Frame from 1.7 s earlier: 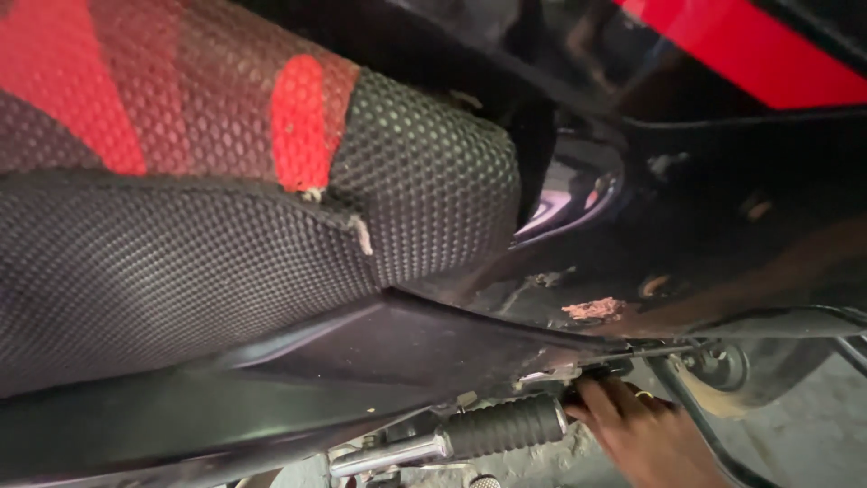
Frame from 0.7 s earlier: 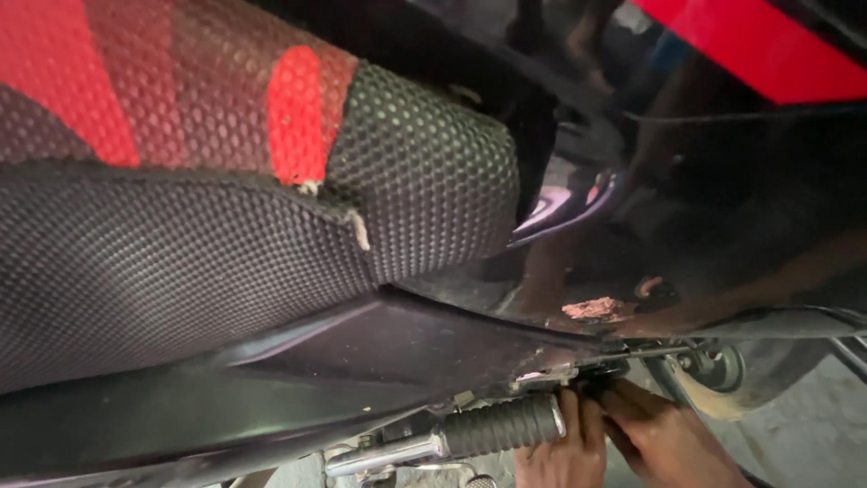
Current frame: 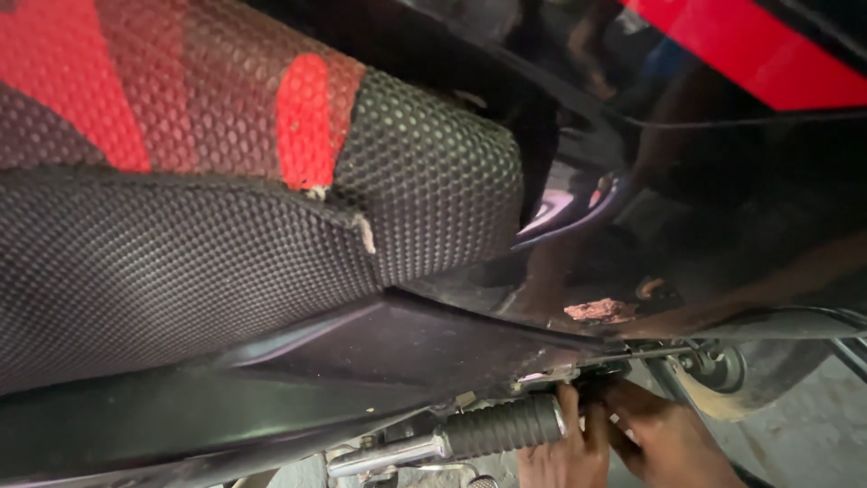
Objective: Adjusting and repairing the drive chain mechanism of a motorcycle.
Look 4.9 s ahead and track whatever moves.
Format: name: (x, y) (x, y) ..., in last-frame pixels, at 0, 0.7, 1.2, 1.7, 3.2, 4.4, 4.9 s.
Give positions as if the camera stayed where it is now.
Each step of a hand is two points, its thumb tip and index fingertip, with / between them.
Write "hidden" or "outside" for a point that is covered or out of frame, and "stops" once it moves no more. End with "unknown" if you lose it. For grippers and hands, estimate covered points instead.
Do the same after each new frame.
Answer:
left hand: (589, 416)/(580, 401) (584, 415)/(575, 387) (585, 414)/(574, 387) (584, 412)/(575, 400) (579, 408)/(570, 380) (558, 441)/(552, 425) (552, 432)/(545, 417)
right hand: (616, 430)/(596, 388) (607, 437)/(588, 387) (619, 430)/(595, 390) (616, 433)/(596, 395) (605, 431)/(593, 396) (584, 430)/(583, 421) (581, 429)/(569, 407)

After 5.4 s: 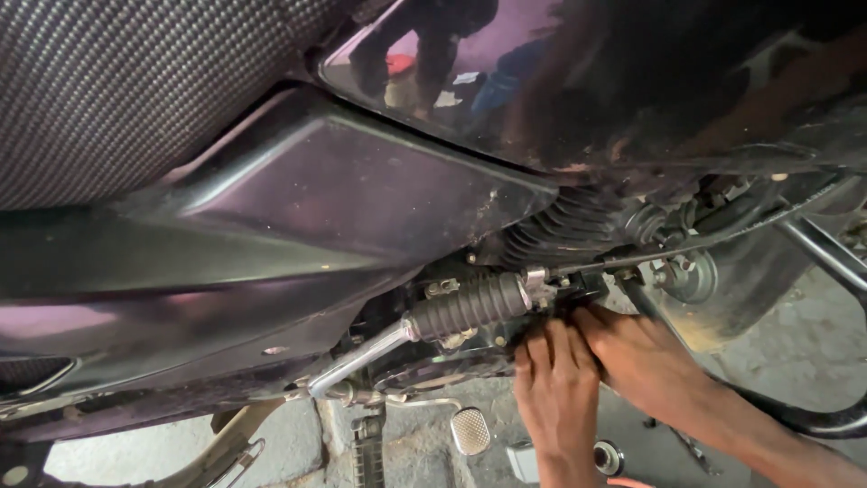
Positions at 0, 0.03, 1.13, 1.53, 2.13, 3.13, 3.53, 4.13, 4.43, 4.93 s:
red-handled pliers: (625, 483) (625, 483) (625, 483) (625, 483) (625, 483) hidden hidden (739, 344) (721, 338) (696, 336)
left hand: (576, 352)/(564, 326) (575, 354)/(562, 327) (571, 351)/(559, 324) (570, 348)/(560, 319) (574, 352)/(560, 317) (574, 353)/(565, 333) (580, 364)/(577, 336) (704, 358)/(712, 323) (674, 350)/(692, 315) (689, 338)/(690, 318)
right hand: (598, 351)/(577, 318) (596, 352)/(574, 316) (595, 341)/(593, 336) (599, 341)/(589, 332) (593, 339)/(580, 324) (529, 337)/(540, 336) (531, 348)/(549, 339) (765, 391)/(728, 306) (737, 393)/(710, 324) (749, 330)/(700, 303)

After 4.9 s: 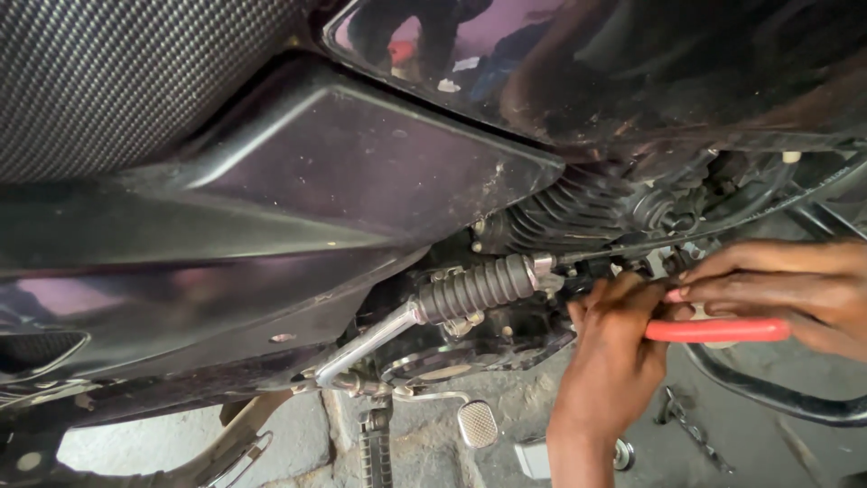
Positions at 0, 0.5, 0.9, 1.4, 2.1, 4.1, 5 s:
red-handled pliers: (673, 316) (678, 331) (680, 332) (682, 334) (673, 318) (670, 340) hidden
metal brake pedal: (477, 423) (477, 423) (477, 423) (477, 423) (477, 423) (474, 416) (475, 400)
left hand: (671, 323)/(672, 303) (680, 325)/(665, 296) (689, 318)/(679, 295) (672, 355)/(675, 316) (661, 302)/(646, 319) (497, 384)/(458, 384) (451, 372)/(429, 377)
right hand: (731, 315)/(683, 289) (710, 310)/(680, 291) (727, 351)/(687, 304) (699, 370)/(685, 319) (681, 347)/(672, 307) (678, 332)/(663, 305) (437, 405)/(444, 395)

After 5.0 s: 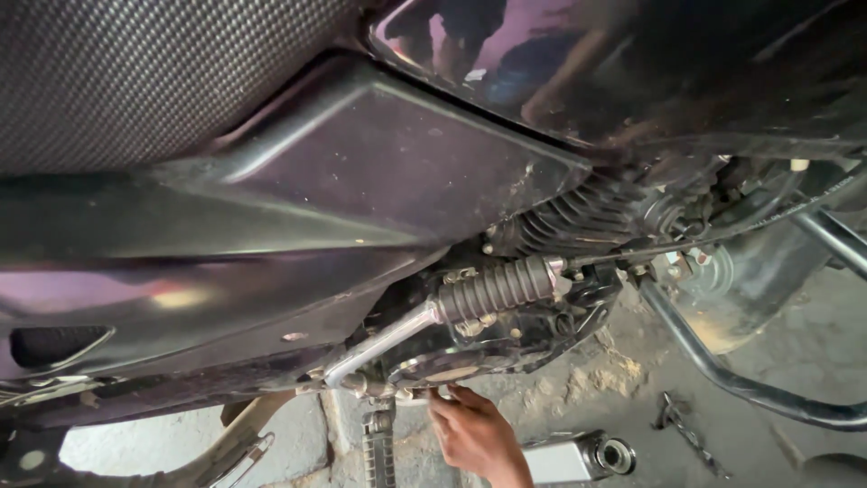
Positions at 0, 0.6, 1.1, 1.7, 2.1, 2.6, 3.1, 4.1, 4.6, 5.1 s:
metal brake pedal: (474, 422) (463, 425) (473, 434) (471, 426) (462, 423) (453, 413) (456, 411) (468, 420) stops
left hand: (450, 390)/(427, 394) (440, 395)/(431, 397) (341, 417)/(333, 437) (349, 399)/(370, 436) (345, 399)/(363, 437) (338, 402)/(360, 429) (341, 399)/(357, 429) (343, 400)/(358, 427) (346, 398)/(360, 431) (351, 400)/(364, 432)
right hand: (436, 423)/(443, 413) (422, 433)/(424, 418) (501, 475)/(486, 427) (525, 463)/(484, 427) (462, 451)/(452, 406) (441, 416)/(438, 382) (448, 419)/(441, 382) (490, 430)/(471, 388) (499, 463)/(468, 415) (513, 469)/(487, 417)

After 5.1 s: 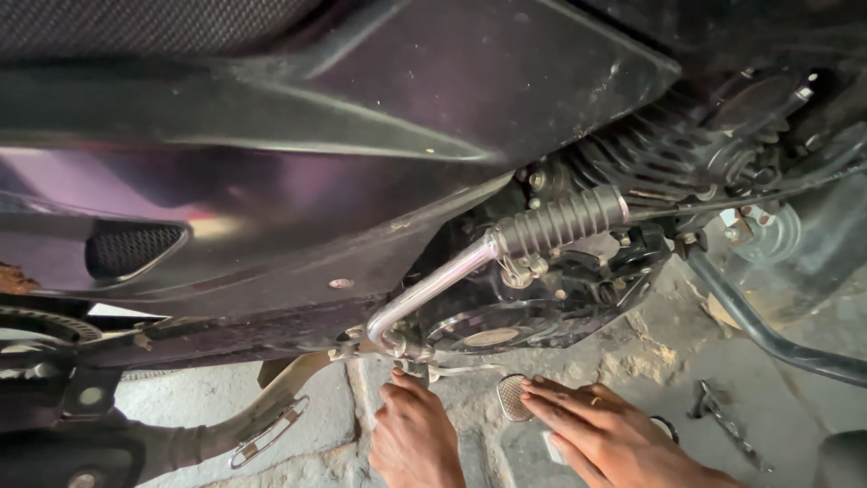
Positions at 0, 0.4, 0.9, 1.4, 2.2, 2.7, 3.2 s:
metal oil applicator with narrow spout: (661, 430) (661, 430) (661, 430) (709, 428) hidden hidden hidden
left hand: (396, 371)/(406, 404) (398, 369)/(407, 400) (401, 369)/(405, 398) (398, 373)/(405, 402) (417, 387)/(400, 371) unknown
right hand: (556, 447)/(530, 395) (726, 357)/(694, 331) (662, 472)/(623, 395) (711, 449)/(694, 390) (336, 382)/(335, 367) (358, 382)/(356, 375) (366, 368)/(363, 364)

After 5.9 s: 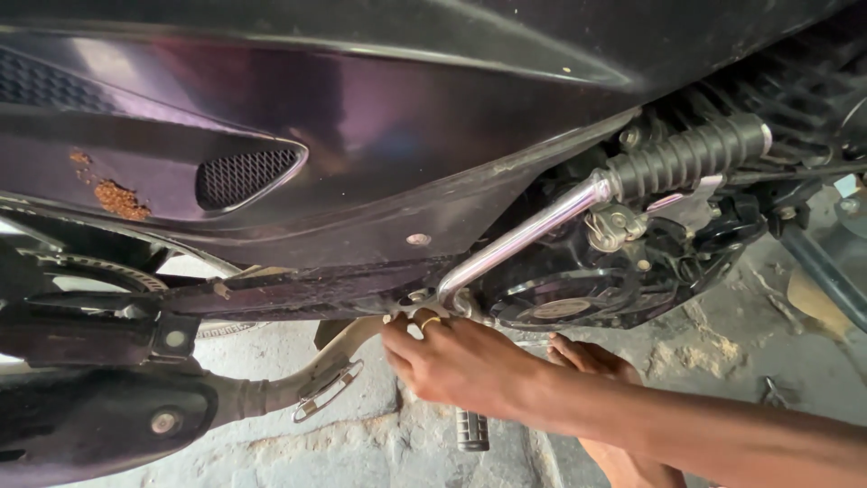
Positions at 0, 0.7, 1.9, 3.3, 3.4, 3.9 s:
metal brake pedal: (572, 366) hidden (587, 367) (594, 361) (591, 362) (581, 356)
motorcycle rear wheel: (98, 271) (98, 271) (98, 271) (99, 247) (97, 246) (91, 247)
left hand: (624, 483)/(605, 462) (621, 346)/(616, 340) (487, 364)/(438, 366) (197, 178)/(218, 182) (179, 186)/(202, 189) (166, 187)/(138, 190)
right hand: (437, 348)/(409, 340) (536, 401)/(493, 329) (591, 391)/(594, 348) (568, 375)/(576, 331) (566, 373)/(567, 321) (553, 350)/(567, 350)

